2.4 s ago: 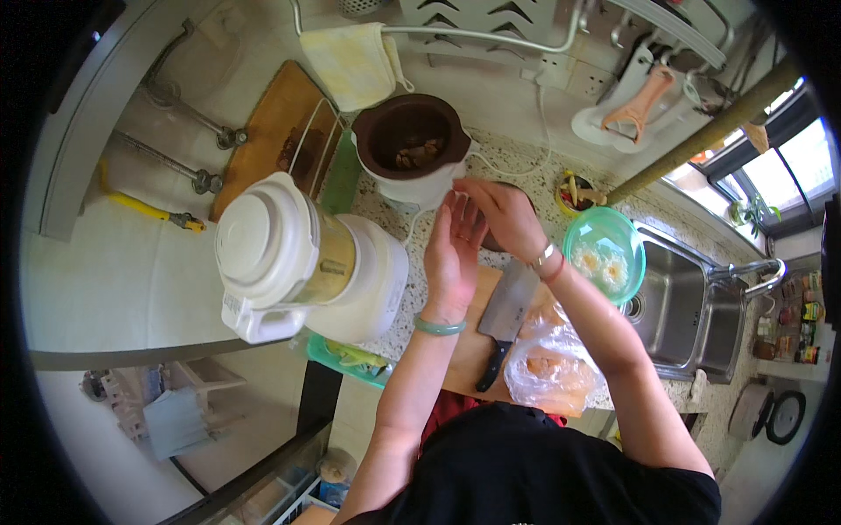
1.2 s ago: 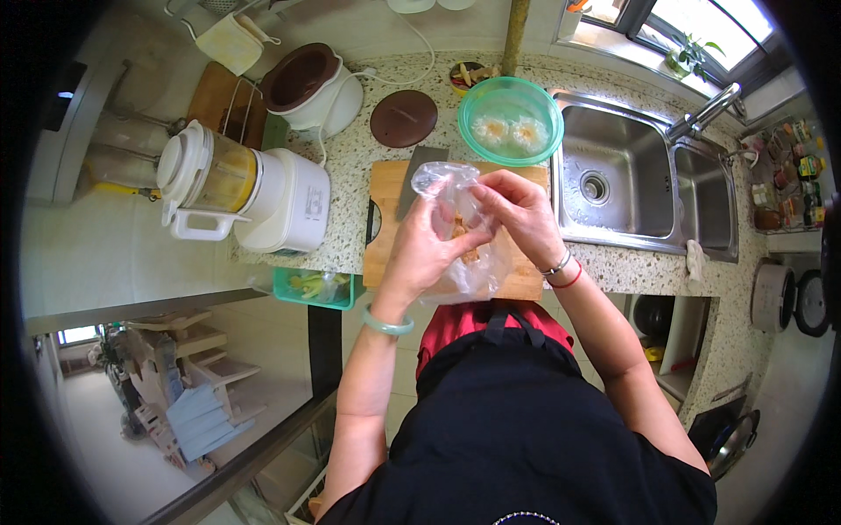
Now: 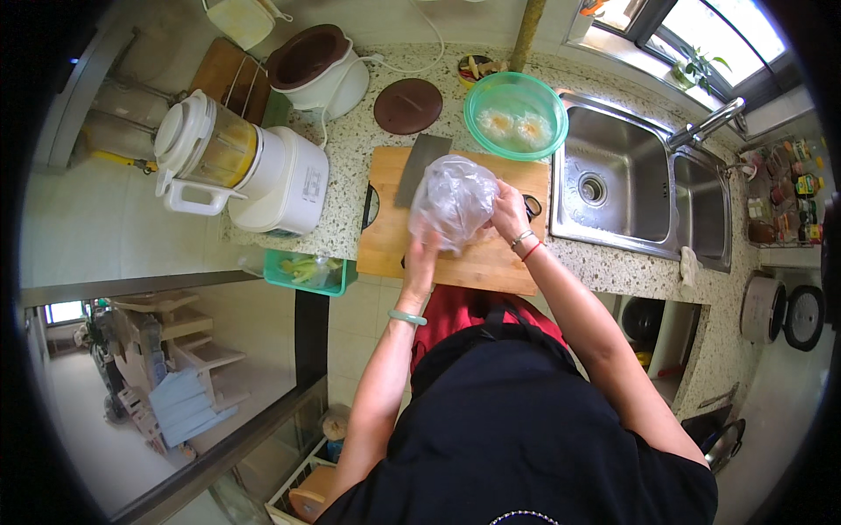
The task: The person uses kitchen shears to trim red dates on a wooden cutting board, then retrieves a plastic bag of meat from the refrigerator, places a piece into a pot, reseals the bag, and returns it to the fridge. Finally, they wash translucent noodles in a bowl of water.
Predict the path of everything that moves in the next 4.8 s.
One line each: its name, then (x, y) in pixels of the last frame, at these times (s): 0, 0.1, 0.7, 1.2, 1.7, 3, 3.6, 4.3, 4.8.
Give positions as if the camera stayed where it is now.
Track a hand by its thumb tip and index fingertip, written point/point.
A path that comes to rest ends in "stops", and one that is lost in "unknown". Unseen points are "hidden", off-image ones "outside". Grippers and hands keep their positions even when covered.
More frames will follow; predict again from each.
clear plastic bag of meat: (455, 203) (464, 204) (462, 188) (470, 176) (475, 168) (486, 254) (480, 237) (414, 208) (442, 213)
left hand: (437, 233)/(429, 212) (458, 239)/(439, 208) (471, 233)/(462, 205) (461, 204)/(464, 197) (417, 195)/(427, 192) (469, 214)/(495, 206) (470, 204)/(496, 204) (412, 175)/(429, 172) (443, 177)/(456, 180)
right hand: (485, 193)/(476, 185) (485, 190)/(475, 185) (491, 193)/(484, 205) (459, 227)/(465, 201) (475, 203)/(471, 196) (477, 252)/(475, 234) (502, 253)/(493, 230) (521, 234)/(511, 244) (450, 273)/(442, 260)

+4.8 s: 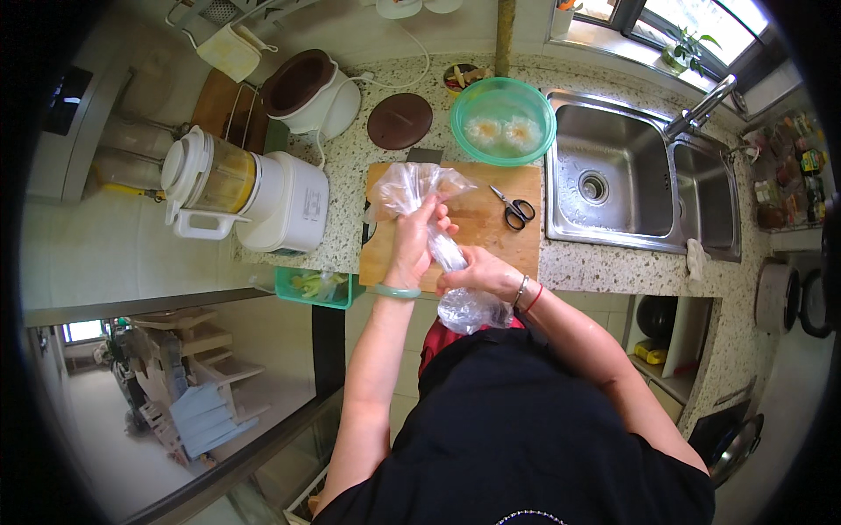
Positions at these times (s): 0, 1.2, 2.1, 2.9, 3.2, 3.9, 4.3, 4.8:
clear plastic bag of meat: (431, 226) (463, 259) (466, 254) (465, 253) (464, 249) (462, 245) (465, 247) (465, 236)
left hand: (428, 191)/(442, 193) (447, 241)/(450, 232) (457, 276)/(472, 271) (460, 264)/(462, 265) (462, 255)/(465, 259) (459, 257)/(459, 251) stops
right hand: (440, 284)/(435, 272) (472, 256)/(476, 236) (478, 267)/(463, 262) (475, 260)/(475, 269) (478, 266)/(482, 260) (465, 261)/(475, 255) (476, 255)/(484, 250) (480, 252)/(483, 246)

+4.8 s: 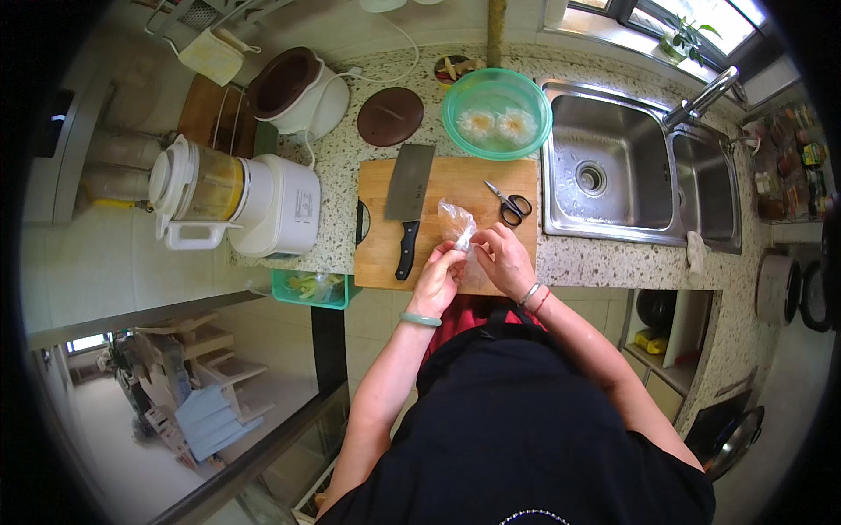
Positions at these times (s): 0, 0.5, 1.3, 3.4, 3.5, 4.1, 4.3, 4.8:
clear plastic bag of meat: (460, 234) (465, 229) (474, 217) (310, 310) (299, 318) (201, 412) (193, 408) (161, 371)
left hand: (460, 254)/(453, 244) (471, 251)/(458, 234) (482, 244)/(477, 224) (299, 329)/(282, 294) (291, 339)/(272, 304) (200, 422)/(199, 408) (189, 416)/(190, 404) (158, 384)/(160, 377)
right hand: (476, 250)/(479, 243) (470, 248)/(480, 244) (479, 235)/(489, 235) (324, 296)/(321, 267) (311, 306)/(308, 278) (197, 405)/(191, 390) (181, 399)/(180, 386) (150, 355)/(154, 352)

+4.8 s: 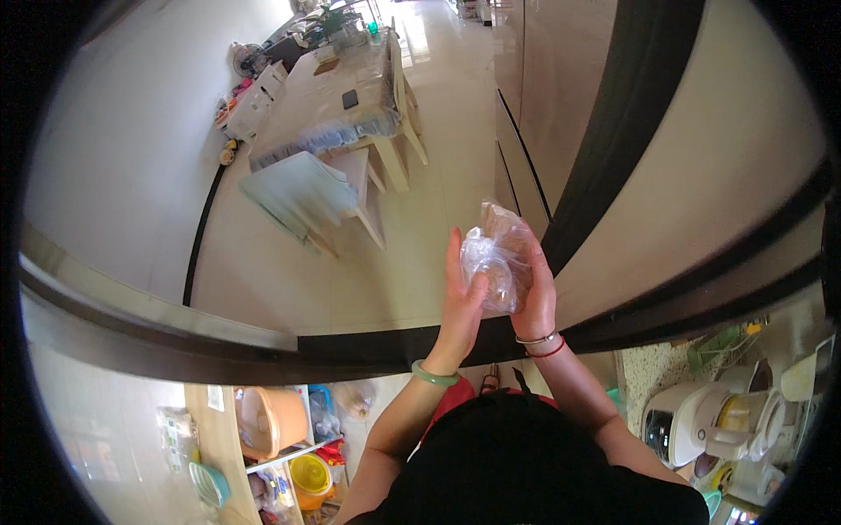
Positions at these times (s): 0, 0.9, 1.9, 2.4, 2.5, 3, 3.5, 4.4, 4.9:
clear plastic bag of meat: (494, 260) (469, 119) (501, 129) (499, 133) (497, 132) (485, 120) (479, 108) (461, 30) outside
right refrigerator door: (568, 105) (568, 105) (568, 105) (615, 119) (611, 113) (609, 122) (604, 177) outside outside
left hand: (474, 267)/(462, 234) (446, 110)/(464, 111) (490, 115)/(504, 123) (496, 120)/(506, 130) (494, 119)/(504, 129) (481, 107)/(493, 117) (480, 96)/(493, 109) (455, 15)/(487, 23) outside
right hand: (538, 244)/(516, 222) (501, 109)/(495, 105) (533, 152)/(527, 148) (531, 172)/(529, 170) (531, 170)/(529, 168) (516, 184)/(521, 182) (485, 242)/(486, 237) (371, 155)/(375, 162) outside

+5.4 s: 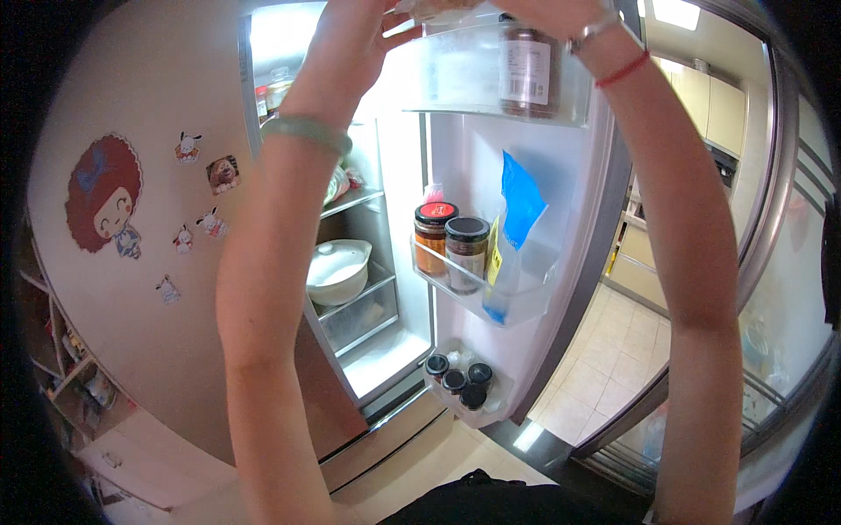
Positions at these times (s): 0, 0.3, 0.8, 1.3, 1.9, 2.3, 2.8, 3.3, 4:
clear plastic bag of meat: (444, 8) (473, 12) (472, 37) (471, 20) (466, 17) (470, 27) (476, 49) (470, 54) (475, 57)
left hand: outside outside outside/(443, 12) outside/(422, 11) outside outside outside (477, 11)/(448, 7) (483, 23)/(453, 30)
right hand: outside outside (489, 12)/outside outside outside outside (491, 13)/(488, 13) (488, 18)/outside (495, 31)/(505, 11)

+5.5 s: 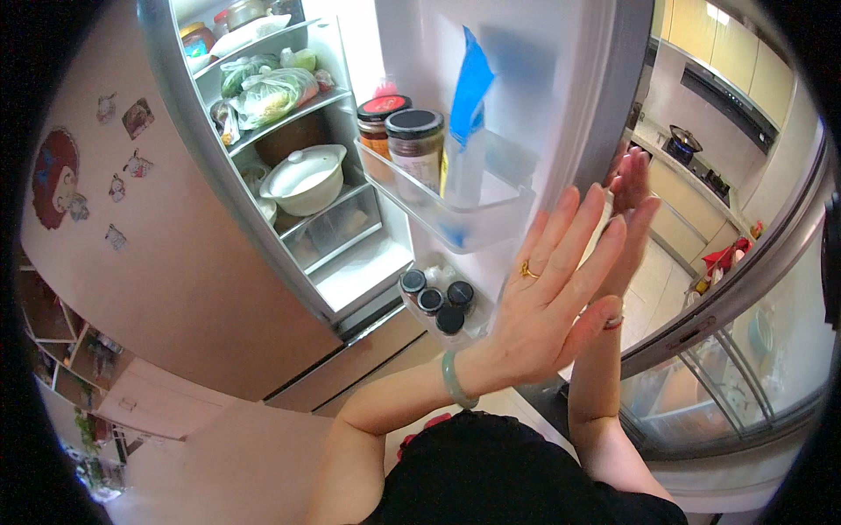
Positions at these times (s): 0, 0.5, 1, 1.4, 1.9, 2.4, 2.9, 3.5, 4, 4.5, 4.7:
right refrigerator door: (506, 131) (508, 163) (409, 199) (353, 189) (327, 167) (304, 161) (304, 161) (304, 161) (304, 161) hidden hidden
left hand: (605, 302)/(612, 223) (579, 299)/(577, 251) (470, 311)/(426, 284) (355, 302)/(324, 282) (288, 269)/(267, 256) (285, 261)/(282, 260) (304, 268)/(311, 241) (492, 191)/(509, 172) unknown
right hand: (660, 204)/(640, 159) (635, 242)/(600, 194) (480, 306)/(479, 284) (374, 309)/(377, 307) (311, 268)/(309, 286) (293, 260)/(292, 272) (372, 233)/(341, 235) (614, 198)/(584, 179) (657, 182)/(639, 168) (645, 135)/(629, 126) (633, 126)/(617, 119)

